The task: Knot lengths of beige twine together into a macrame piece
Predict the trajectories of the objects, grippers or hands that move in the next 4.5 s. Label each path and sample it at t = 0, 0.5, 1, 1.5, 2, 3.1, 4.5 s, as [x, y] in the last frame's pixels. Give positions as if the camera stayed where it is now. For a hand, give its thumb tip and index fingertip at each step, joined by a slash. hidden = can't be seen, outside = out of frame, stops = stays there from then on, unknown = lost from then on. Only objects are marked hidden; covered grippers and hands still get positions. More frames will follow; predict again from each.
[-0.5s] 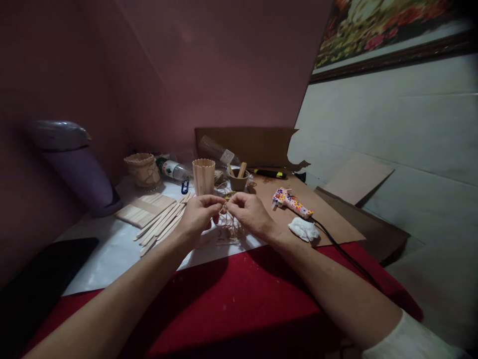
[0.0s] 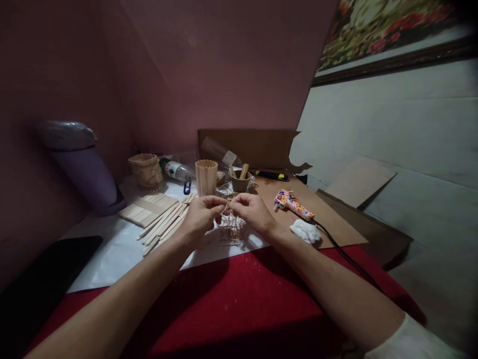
beige twine macrame piece: [230, 219] [230, 219] [230, 219] [229, 219] [229, 217] [229, 202] [231, 213]
left hand: [229, 209]/[230, 206] [230, 208]/[229, 206] [231, 208]/[227, 208] [227, 209]/[226, 206] [230, 207]/[226, 201] [217, 183]/[217, 199] [231, 198]/[229, 203]
right hand: [228, 205]/[231, 210] [229, 205]/[231, 210] [229, 205]/[232, 211] [229, 206]/[231, 211] [228, 203]/[231, 208] [259, 171]/[261, 178] [229, 196]/[233, 203]

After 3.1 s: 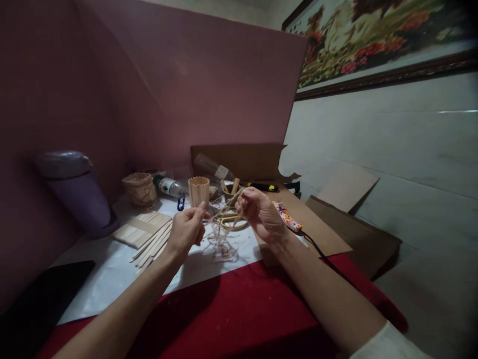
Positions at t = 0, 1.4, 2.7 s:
beige twine macrame piece: [220, 221] [222, 232] [222, 236]
left hand: [208, 203]/[210, 218] [222, 217]/[220, 221] [224, 220]/[219, 224]
right hand: [246, 192]/[248, 198] [220, 215]/[225, 221] [219, 220]/[219, 221]

